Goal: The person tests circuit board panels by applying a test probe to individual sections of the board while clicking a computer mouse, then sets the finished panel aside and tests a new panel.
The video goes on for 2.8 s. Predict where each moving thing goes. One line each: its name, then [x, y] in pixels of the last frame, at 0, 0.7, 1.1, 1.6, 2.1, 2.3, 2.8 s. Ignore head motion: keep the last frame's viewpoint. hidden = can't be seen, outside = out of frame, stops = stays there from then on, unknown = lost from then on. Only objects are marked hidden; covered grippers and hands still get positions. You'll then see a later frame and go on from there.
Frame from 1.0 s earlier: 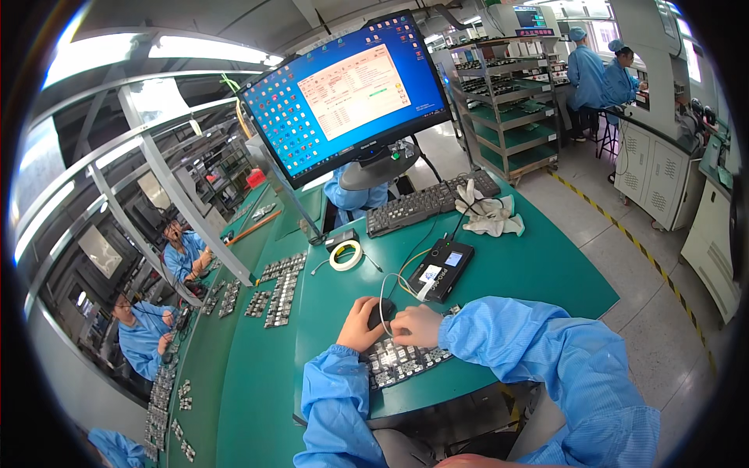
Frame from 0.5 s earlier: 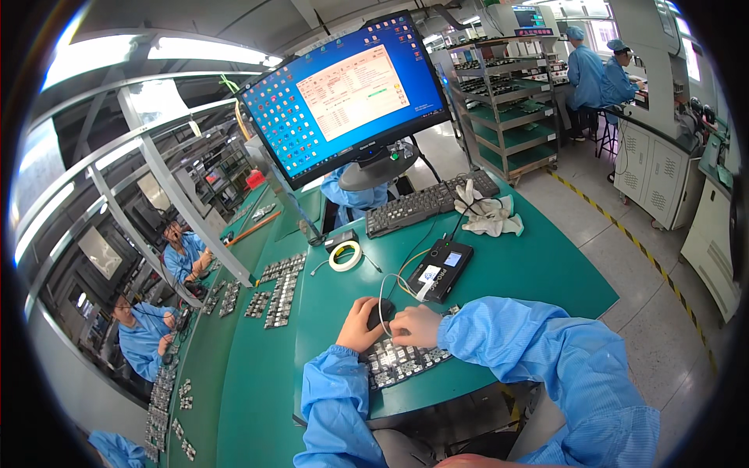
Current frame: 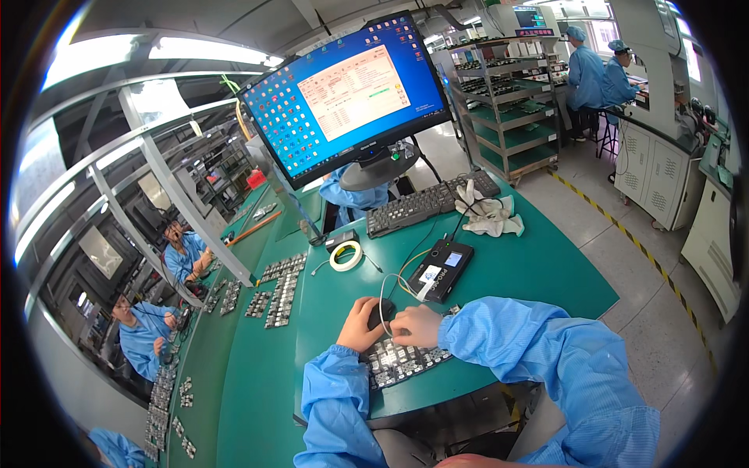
test probe with white cable: [390, 333] [389, 333] [389, 333] [389, 333] [388, 333] [389, 333] [406, 335]

